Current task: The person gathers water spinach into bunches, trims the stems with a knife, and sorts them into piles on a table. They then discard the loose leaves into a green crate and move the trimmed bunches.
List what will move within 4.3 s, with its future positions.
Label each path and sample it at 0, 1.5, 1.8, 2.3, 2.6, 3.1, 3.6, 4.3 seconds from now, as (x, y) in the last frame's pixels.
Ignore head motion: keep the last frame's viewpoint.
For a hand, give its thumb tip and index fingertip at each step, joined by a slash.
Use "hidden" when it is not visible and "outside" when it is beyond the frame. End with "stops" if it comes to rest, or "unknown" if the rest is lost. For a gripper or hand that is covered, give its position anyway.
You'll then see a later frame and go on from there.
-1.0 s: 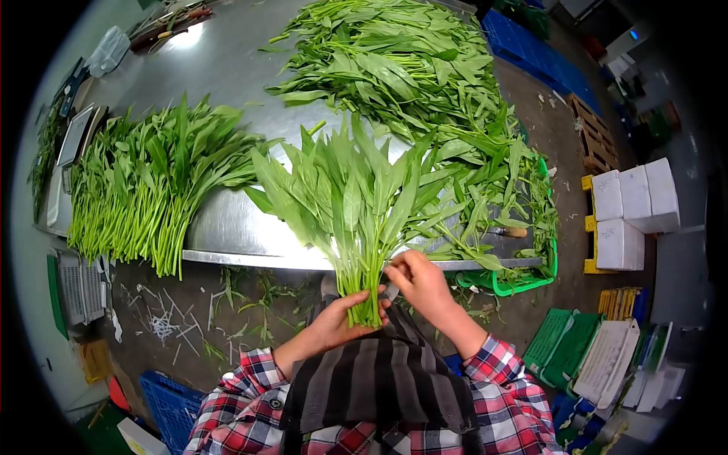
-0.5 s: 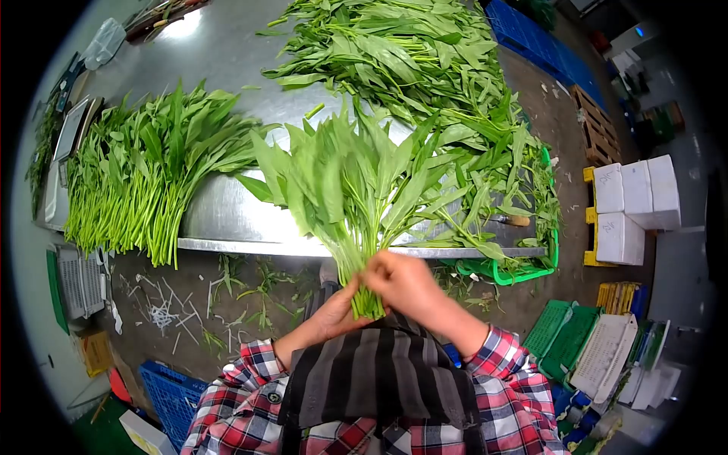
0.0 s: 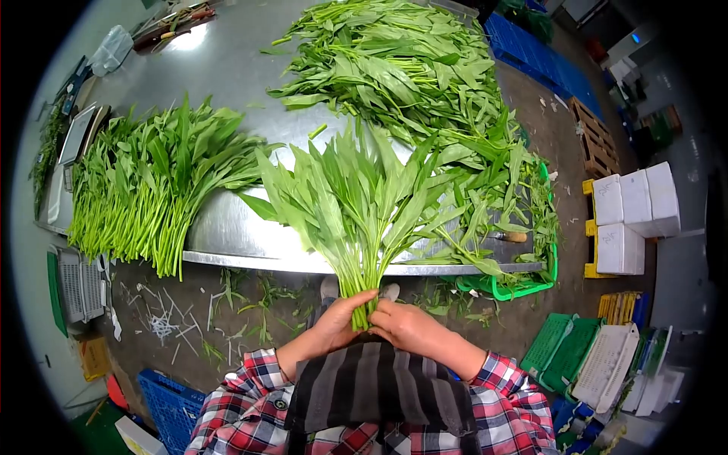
fan-shaped bunch of water spinach: (355, 218) (346, 224) (345, 231) (341, 231) (336, 230) (338, 229) (332, 229) (328, 228)
dark-leaved water spinach sprig: hidden (399, 219) (404, 215) (408, 211) (411, 206) (386, 261) (358, 290) (486, 161)
left hand: (370, 292)/(379, 290) (360, 312)/(370, 302) (361, 322)/(369, 310) (362, 319)/(369, 314) (362, 317)/(372, 308) (360, 315)/(370, 308) (351, 304)/(370, 300) (356, 314)/(366, 316)
right hand: (376, 332)/(377, 323) (379, 306)/(378, 307) (387, 288)/(387, 288) (375, 275)/(382, 272) (377, 272)/(378, 264) (382, 289)/(382, 277) (365, 323)/(357, 309) (459, 221)/(476, 204)

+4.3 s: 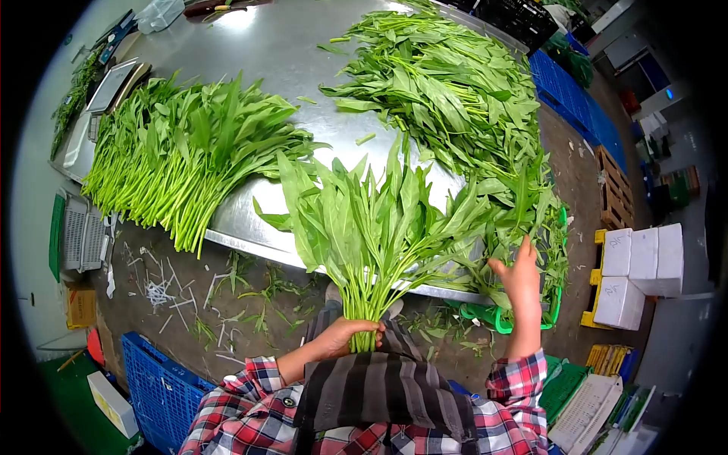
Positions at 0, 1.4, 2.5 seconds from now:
fan-shaped bunch of water spinach: (364, 237) (369, 244) (421, 208)
dark-leaved water spinach sprig: (523, 202) (528, 187) hidden
left hand: (376, 325)/(384, 328) (376, 331)/(385, 320) (415, 332)/(419, 327)
right hand: (489, 253)/(506, 240) (397, 307)/(391, 302) (416, 284)/(400, 276)

